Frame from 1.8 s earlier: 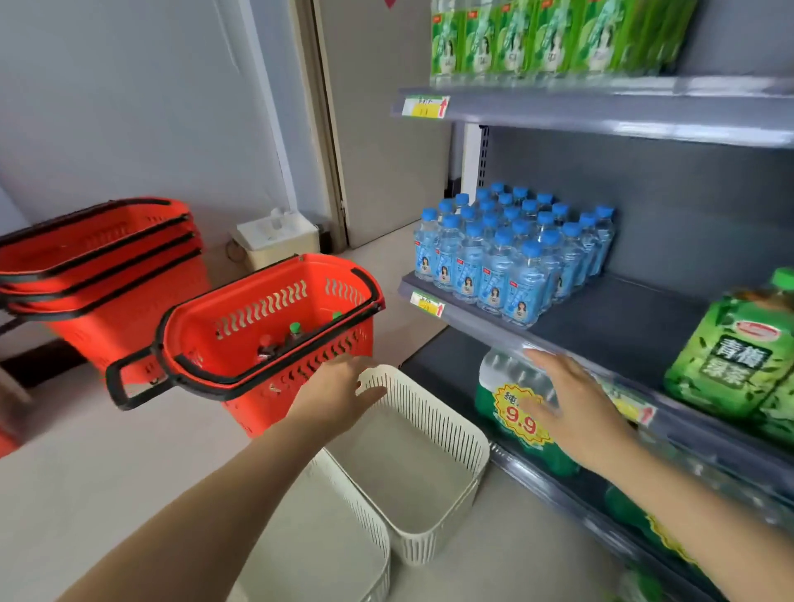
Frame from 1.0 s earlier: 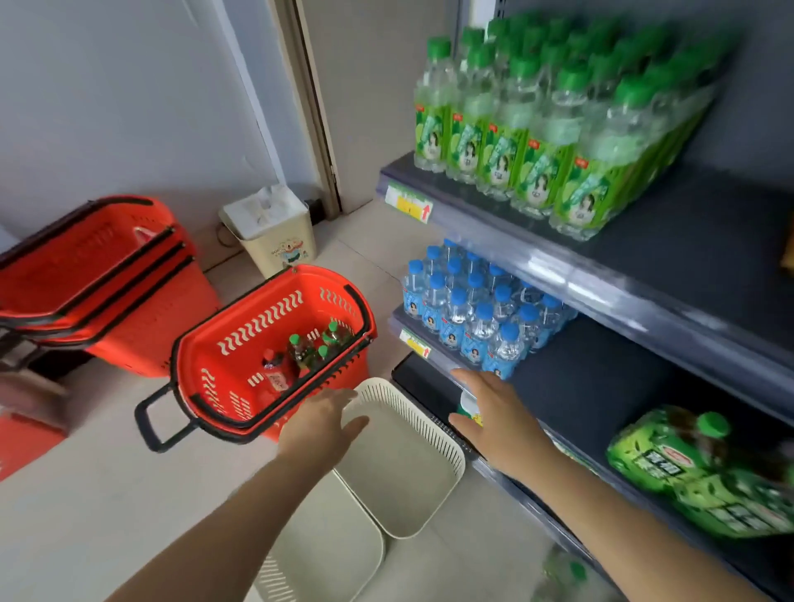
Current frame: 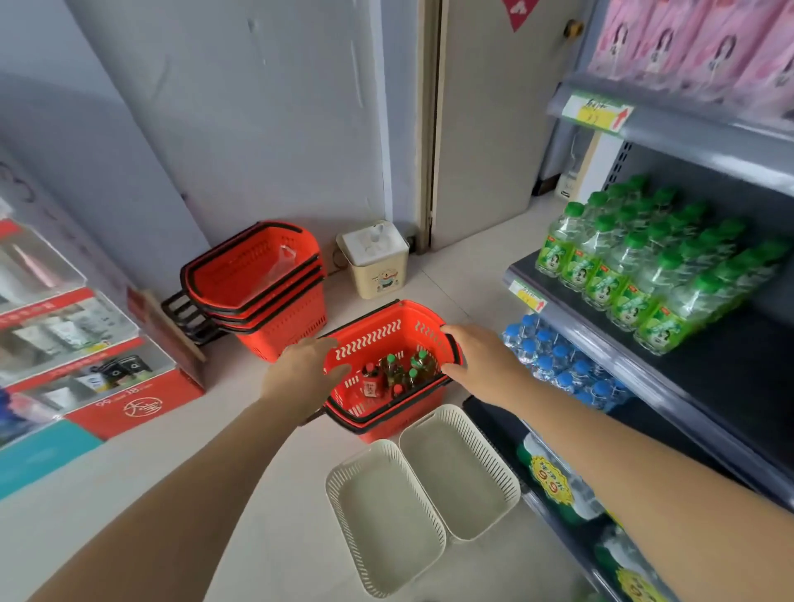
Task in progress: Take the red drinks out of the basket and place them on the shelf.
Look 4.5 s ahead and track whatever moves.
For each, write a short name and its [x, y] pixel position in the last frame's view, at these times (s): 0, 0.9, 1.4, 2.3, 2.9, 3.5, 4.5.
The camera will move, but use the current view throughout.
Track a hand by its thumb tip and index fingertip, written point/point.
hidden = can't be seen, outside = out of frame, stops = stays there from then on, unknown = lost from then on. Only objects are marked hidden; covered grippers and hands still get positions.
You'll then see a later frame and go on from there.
red shopping basket with black handles: [387, 370] [387, 370] [387, 370] [384, 367] [322, 399] [289, 434] [250, 493]
left hand: [348, 360]/[339, 336] [281, 317]/[280, 302] [306, 328]/[312, 321] [330, 413]/[339, 395] [289, 468]/[290, 449] [248, 525]/[252, 499] [244, 599]/[244, 573]
right hand: [440, 362]/[440, 322] [387, 329]/[395, 310] [378, 358]/[393, 347] [344, 433]/[361, 415] [312, 479]/[320, 456] [275, 538]/[285, 510] [302, 535]/[306, 491]

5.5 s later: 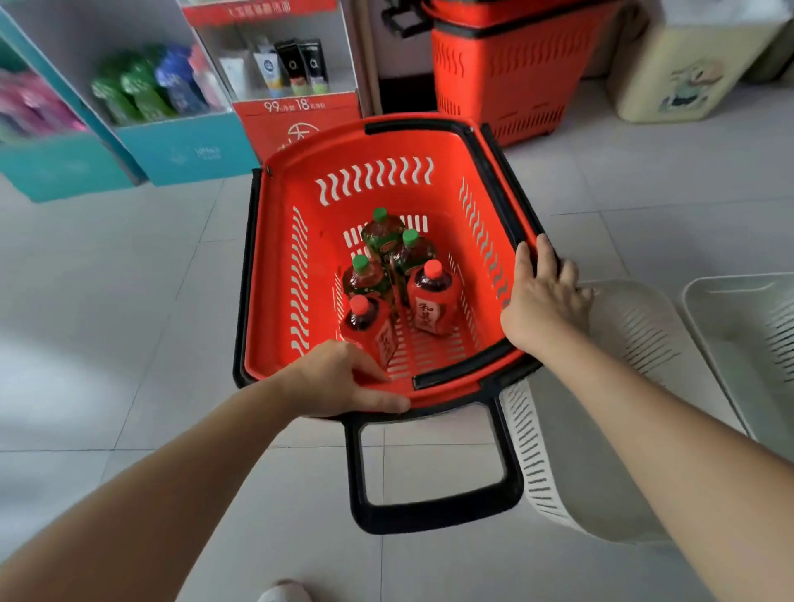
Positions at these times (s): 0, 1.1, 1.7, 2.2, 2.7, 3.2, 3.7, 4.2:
red shopping basket with black handles: [391, 267] outside outside stops
red herbal tea bottle: [433, 298] [433, 298] [477, 456] [481, 458] [490, 477] [580, 581] outside hidden
left hand: [407, 405]/[396, 393] [407, 598]/[399, 549] [400, 556]/[397, 490] [399, 538]/[393, 479] outside/[444, 460] outside unknown
right hand: [516, 300]/[528, 236] outside/[674, 510] [466, 519]/[466, 434] [482, 485]/[481, 457] [500, 584]/[493, 549] outside unknown

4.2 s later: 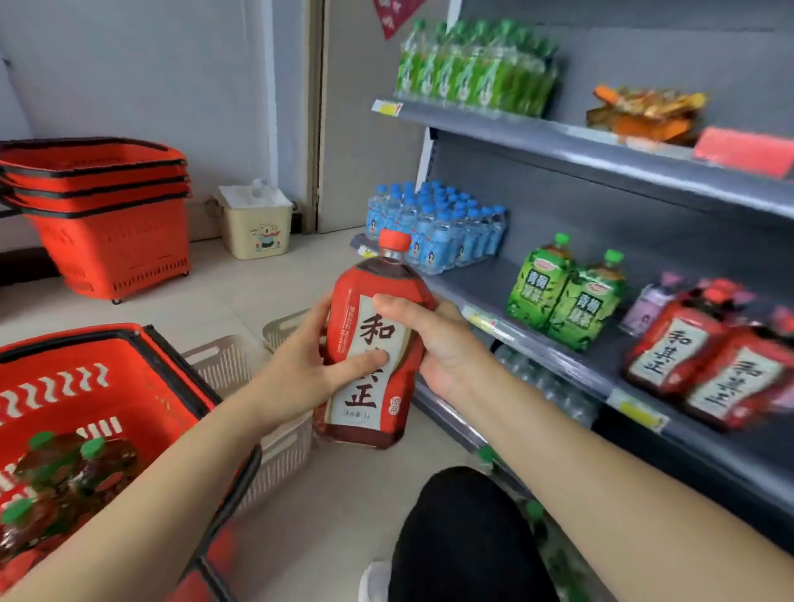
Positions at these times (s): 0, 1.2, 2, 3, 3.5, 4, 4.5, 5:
red herbal tea bottle: [375, 348] outside outside outside outside stops
left hand: [380, 359]/[363, 297] [739, 411]/[690, 349] [679, 412]/[679, 369] [679, 418]/[676, 373] [590, 388]/[587, 340] [219, 420]/[216, 373] [22, 497]/[13, 467] outside
right hand: [371, 308]/[370, 290] outside outside outside [693, 406]/[734, 377] [412, 377]/[415, 335] [226, 418]/[206, 375] [38, 559]/[19, 512]

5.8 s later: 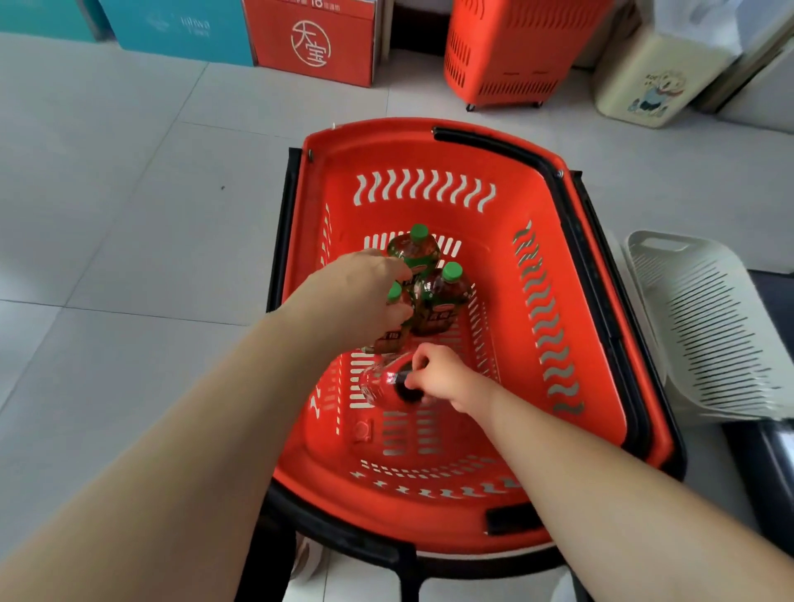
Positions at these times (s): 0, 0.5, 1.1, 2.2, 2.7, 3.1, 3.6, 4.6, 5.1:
red herbal tea bottle: [397, 382] [456, 366] [519, 356] outside hidden hidden hidden hidden hidden
left hand: [412, 300]/[413, 264] [450, 402]/[461, 296] [538, 370]/[510, 264] outside unknown
right hand: [405, 379]/[410, 370] [474, 336]/[477, 329] [561, 343]/[564, 272] outside unknown

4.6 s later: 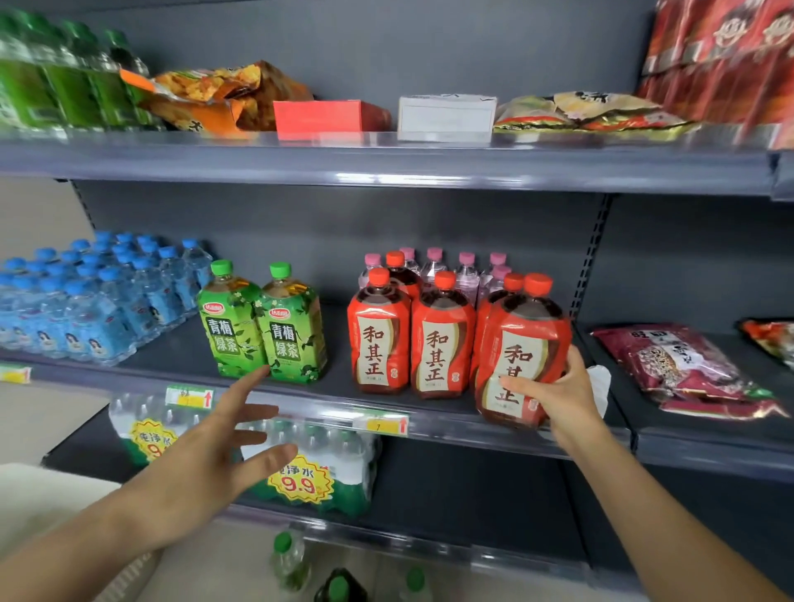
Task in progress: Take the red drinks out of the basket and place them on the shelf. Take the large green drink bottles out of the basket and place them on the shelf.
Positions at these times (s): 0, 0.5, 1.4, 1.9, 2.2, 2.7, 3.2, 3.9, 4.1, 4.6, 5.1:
red herbal tea bottle: [522, 356] [507, 346] [512, 345] [506, 365] stops
left hand: [287, 463]/[275, 357] [348, 434]/[337, 356] [311, 457]/[306, 375] outside unknown
right hand: [496, 385]/[534, 345] [485, 373]/[523, 335] [470, 393]/[534, 359] [137, 522]/[156, 461] outside unknown

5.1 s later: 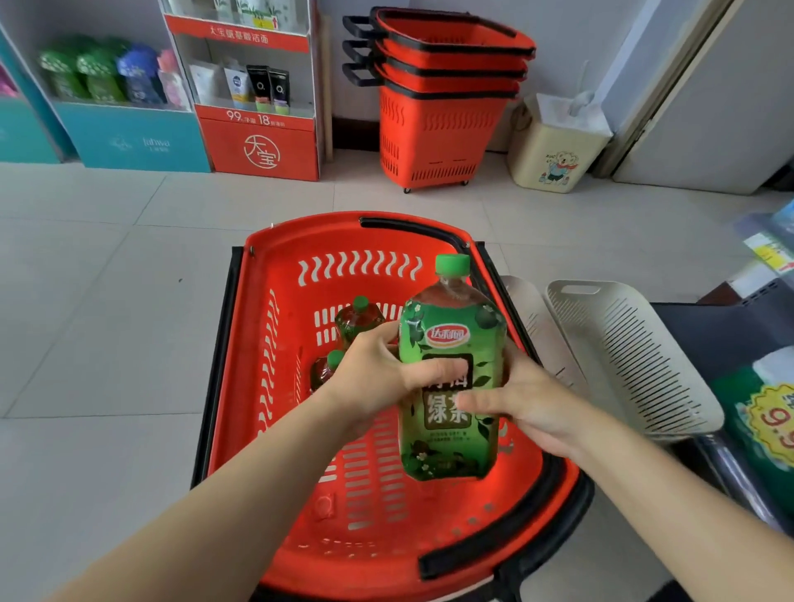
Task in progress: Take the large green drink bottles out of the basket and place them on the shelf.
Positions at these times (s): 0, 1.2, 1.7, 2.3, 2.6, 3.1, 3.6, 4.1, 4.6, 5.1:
large green plum tea bottle: [450, 376] [561, 372] outside outside outside outside outside outside outside outside
left hand: [462, 376]/[451, 345] [552, 365]/[537, 320] outside unknown
right hand: [449, 417]/[442, 337] [558, 413]/[557, 345] outside outside outside outside outside outside outside outside

